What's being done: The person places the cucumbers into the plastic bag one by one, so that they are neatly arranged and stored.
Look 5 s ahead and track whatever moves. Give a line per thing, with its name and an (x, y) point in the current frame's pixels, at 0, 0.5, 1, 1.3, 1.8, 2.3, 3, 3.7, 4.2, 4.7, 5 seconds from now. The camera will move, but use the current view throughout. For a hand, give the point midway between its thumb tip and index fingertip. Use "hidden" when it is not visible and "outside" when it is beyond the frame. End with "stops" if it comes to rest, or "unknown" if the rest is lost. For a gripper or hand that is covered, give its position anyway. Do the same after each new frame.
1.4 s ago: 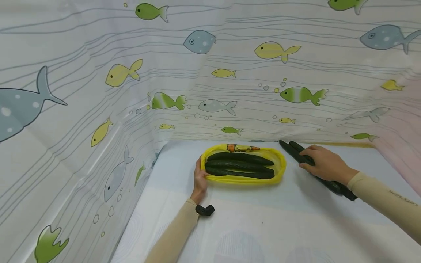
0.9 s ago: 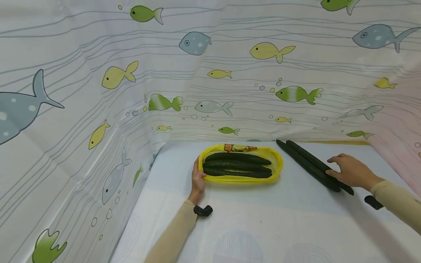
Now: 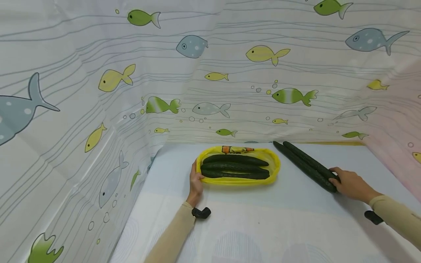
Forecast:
long dark green cucumber: (316, 165) (316, 165) (318, 162) (321, 159) (324, 151) (309, 148) (279, 146) (251, 153) (240, 159) (236, 160) (235, 159)
right hand: (328, 176) (332, 179) (338, 180) (344, 172) (348, 161) (333, 156) (304, 152) (277, 155) (263, 159) (255, 157) (251, 157)

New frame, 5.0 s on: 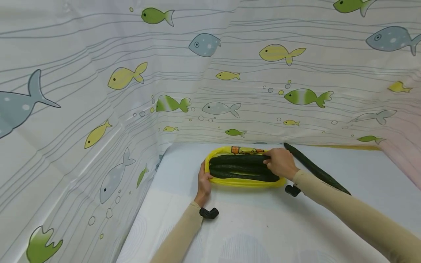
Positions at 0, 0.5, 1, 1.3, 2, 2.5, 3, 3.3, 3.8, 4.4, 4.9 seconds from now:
long dark green cucumber: (316, 169) (316, 169) (316, 169) (316, 169) (316, 169) (316, 169) (316, 169) (316, 169) (316, 168) (324, 160) (320, 153)
right hand: (261, 158) (259, 164) (261, 166) (266, 162) (305, 165) (326, 178) (327, 183) (328, 182) (335, 180) (343, 174) (341, 167)

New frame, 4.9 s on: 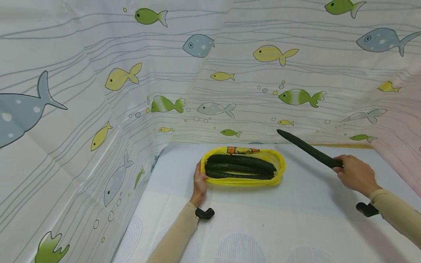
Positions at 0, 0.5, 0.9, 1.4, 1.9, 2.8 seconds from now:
long dark green cucumber: (313, 152) (294, 152) (279, 153) (258, 158) (243, 162) (238, 166)
right hand: (334, 165) (314, 165) (300, 165) (282, 165) (266, 165) (255, 172)

